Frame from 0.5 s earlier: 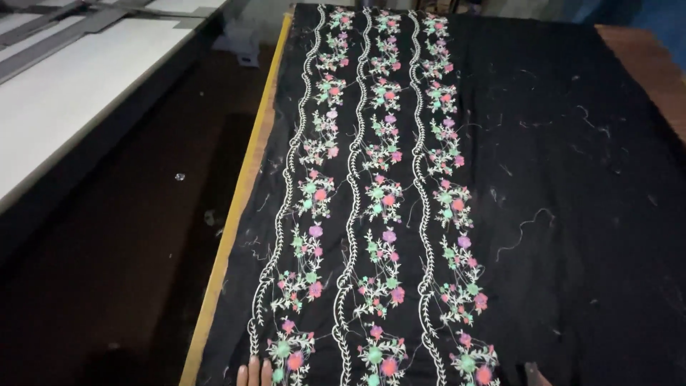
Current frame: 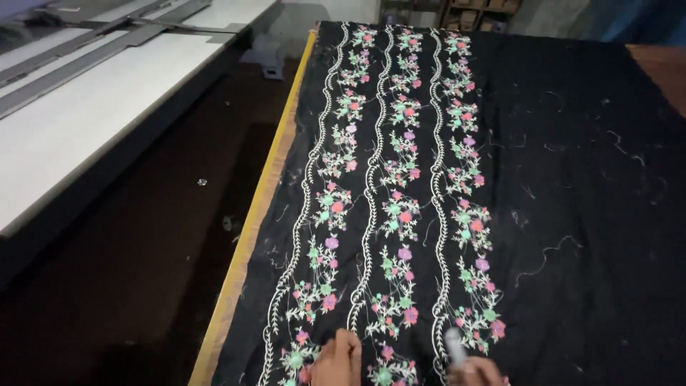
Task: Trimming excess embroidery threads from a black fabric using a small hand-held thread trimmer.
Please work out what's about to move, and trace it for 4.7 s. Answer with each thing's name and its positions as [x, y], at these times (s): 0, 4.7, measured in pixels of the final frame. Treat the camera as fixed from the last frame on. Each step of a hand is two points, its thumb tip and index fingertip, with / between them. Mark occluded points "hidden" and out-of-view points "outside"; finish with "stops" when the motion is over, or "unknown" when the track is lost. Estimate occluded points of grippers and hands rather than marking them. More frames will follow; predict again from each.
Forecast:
black fabric with floral embroidery: [466, 204] [453, 173]
left hand: [353, 349]/[353, 351] [267, 302]/[267, 313]

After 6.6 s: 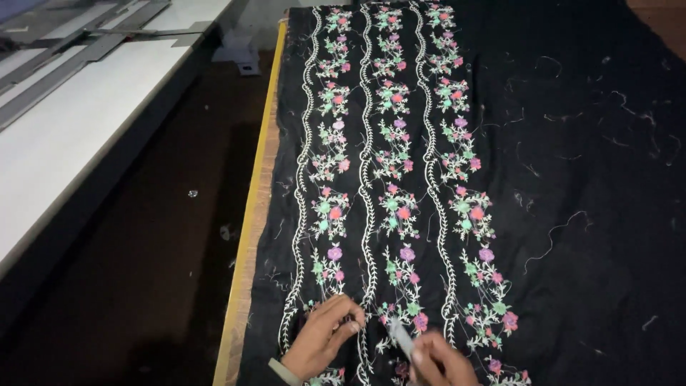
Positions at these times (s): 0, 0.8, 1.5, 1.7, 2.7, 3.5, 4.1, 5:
small metal thread trimmer blade: [403, 340] [407, 312] [395, 273] [394, 274] [384, 314] [384, 316] [381, 325] [395, 296]
left hand: [359, 317]/[362, 325] [353, 285]/[369, 280] [364, 271]/[364, 280] [358, 278]/[362, 280] [355, 278]/[358, 285] [351, 274]/[350, 282] [353, 271]/[352, 279] [338, 265]/[335, 266]
right hand: [413, 348]/[411, 362] [417, 320]/[415, 332] [406, 277]/[403, 288] [404, 281]/[401, 290] [395, 314]/[393, 325] [394, 320]/[394, 330] [390, 326]/[391, 335] [400, 300]/[404, 320]

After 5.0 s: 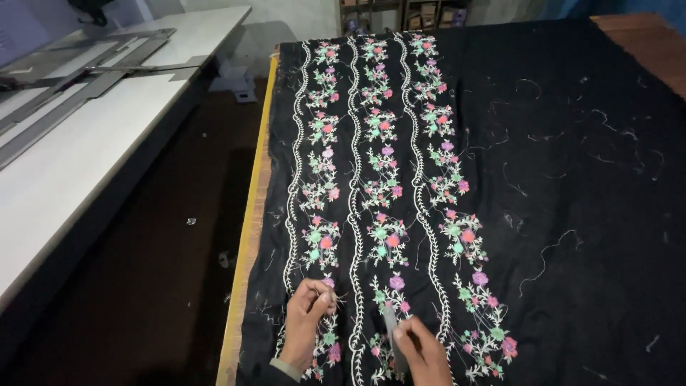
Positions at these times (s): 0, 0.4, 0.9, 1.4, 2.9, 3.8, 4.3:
small metal thread trimmer blade: [391, 323] [346, 311] [406, 311] [410, 310] [373, 374] [297, 348] [283, 346]
black fabric with floral embroidery: [461, 206] [461, 206] [461, 206] [461, 206] [461, 206] [443, 204] [438, 204]
left hand: [331, 293]/[329, 294] [327, 294]/[328, 297] [365, 336]/[376, 332] [357, 342]/[358, 348] [288, 340]/[295, 327] [255, 354]/[259, 359] [242, 346]/[252, 350]
right hand: [396, 327]/[402, 347] [353, 307]/[360, 323] [414, 315]/[407, 324] [414, 314]/[408, 324] [381, 377]/outside [304, 354]/[303, 367] [288, 353]/[289, 365]

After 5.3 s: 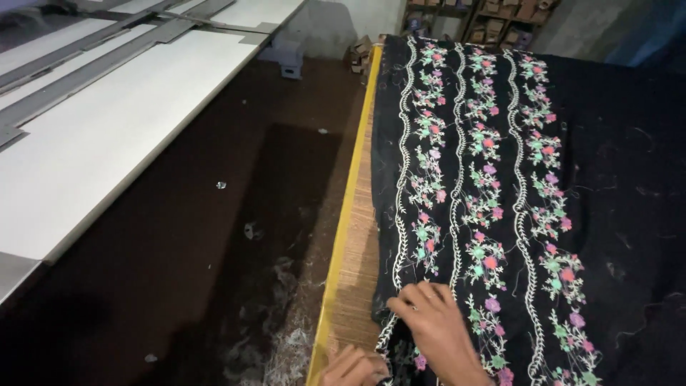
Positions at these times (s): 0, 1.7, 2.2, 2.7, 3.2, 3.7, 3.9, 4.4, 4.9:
small metal thread trimmer blade: hidden hidden hidden hidden [489, 227] [492, 231] [476, 222] [427, 255] [472, 309]
black fabric with floral embroidery: [552, 225] [550, 221] [550, 221] [550, 221] [544, 205] [533, 202] [532, 198] [544, 196] [540, 228]
left hand: [378, 358]/[382, 380] [387, 313]/[391, 319] [357, 281]/[366, 274] [433, 247]/[433, 253] [429, 256]/[439, 259] [430, 256]/[437, 264] [424, 261]/[433, 269] [373, 274]/[375, 279] [301, 314]/[307, 309]

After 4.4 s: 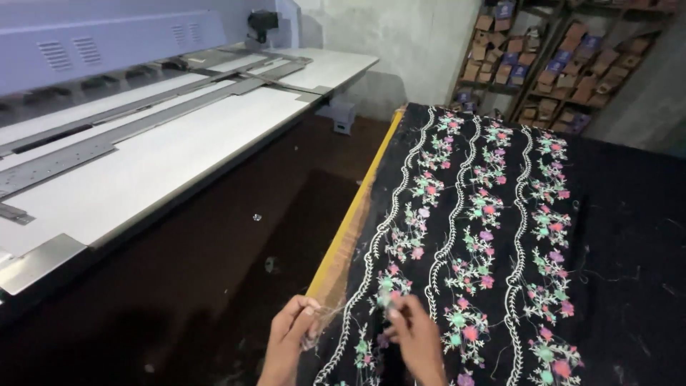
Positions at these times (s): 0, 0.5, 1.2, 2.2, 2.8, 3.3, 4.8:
small metal thread trimmer blade: [386, 305] [432, 377] outside outside outside hidden hidden
black fabric with floral embroidery: [547, 273] [545, 311] [545, 311] [545, 311] [545, 311] [551, 328] [549, 324]
left hand: [315, 307]/[317, 312] [245, 332]/[254, 330] outside outside outside outside unknown
right hand: [394, 312]/[391, 312] outside/[435, 385] outside outside outside outside outside

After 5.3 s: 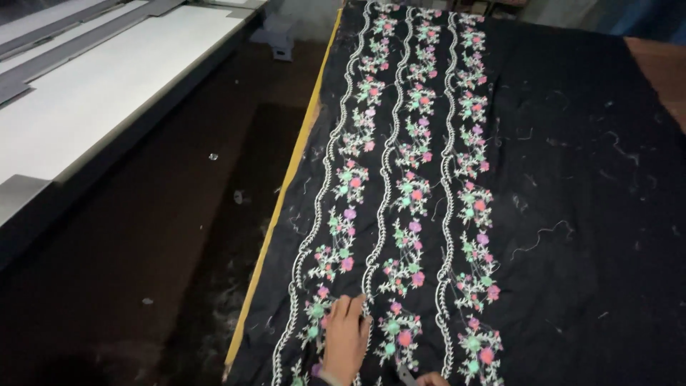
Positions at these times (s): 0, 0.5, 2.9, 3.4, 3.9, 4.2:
small metal thread trimmer blade: hidden [438, 328] hidden hidden hidden [496, 252]
black fabric with floral embroidery: [477, 188] [477, 188] [477, 188] [475, 162] [492, 160] [492, 160]
left hand: [366, 319]/[364, 299] [352, 299]/[355, 301] [470, 282]/[470, 290] [467, 280]/[472, 292] [439, 288]/[453, 281] [456, 269]/[456, 270]

